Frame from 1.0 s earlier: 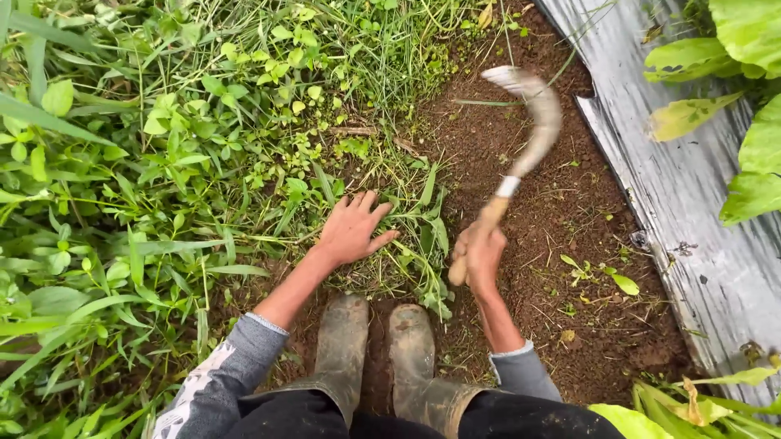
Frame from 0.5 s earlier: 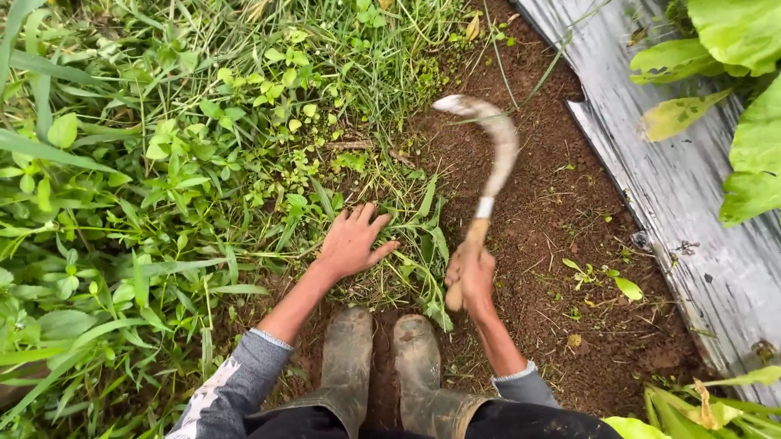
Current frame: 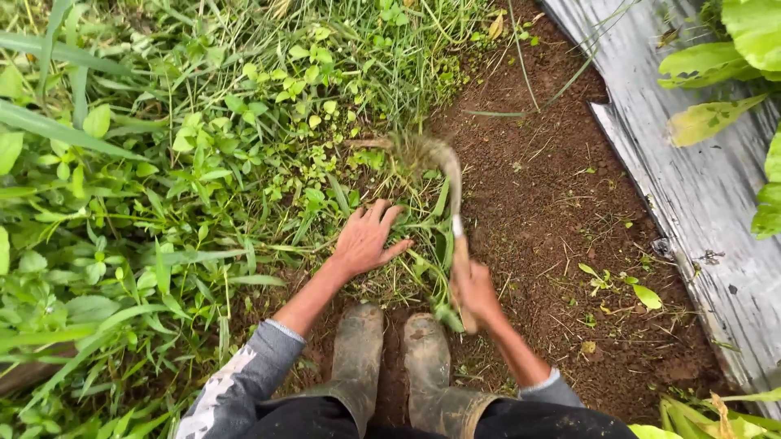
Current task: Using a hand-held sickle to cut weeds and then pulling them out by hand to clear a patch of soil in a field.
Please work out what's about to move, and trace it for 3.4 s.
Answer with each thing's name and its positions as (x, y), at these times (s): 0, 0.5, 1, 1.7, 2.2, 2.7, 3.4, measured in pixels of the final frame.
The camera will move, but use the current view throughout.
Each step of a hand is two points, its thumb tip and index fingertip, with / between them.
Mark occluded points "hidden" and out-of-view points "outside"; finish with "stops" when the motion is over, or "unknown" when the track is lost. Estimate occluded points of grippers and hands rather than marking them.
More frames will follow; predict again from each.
curved sickle with wooden handle: (456, 215) (484, 205) (463, 224) (429, 241) (473, 202) (433, 227) (433, 204)
bunch of cut leafy weeds: (425, 246) (425, 246) (425, 246) (428, 254) (432, 248) (428, 249) (407, 241)
left hand: (411, 241)/(400, 210) (411, 241)/(398, 209) (409, 241)/(399, 209) (406, 244)/(395, 213) (405, 242)/(393, 214) (400, 237)/(390, 211) (383, 226)/(368, 221)
right hand: (469, 247)/(455, 269) (472, 247)/(460, 269) (472, 252)/(459, 279) (451, 272)/(445, 295) (455, 246)/(444, 266) (447, 253)/(442, 273) (434, 241)/(434, 264)

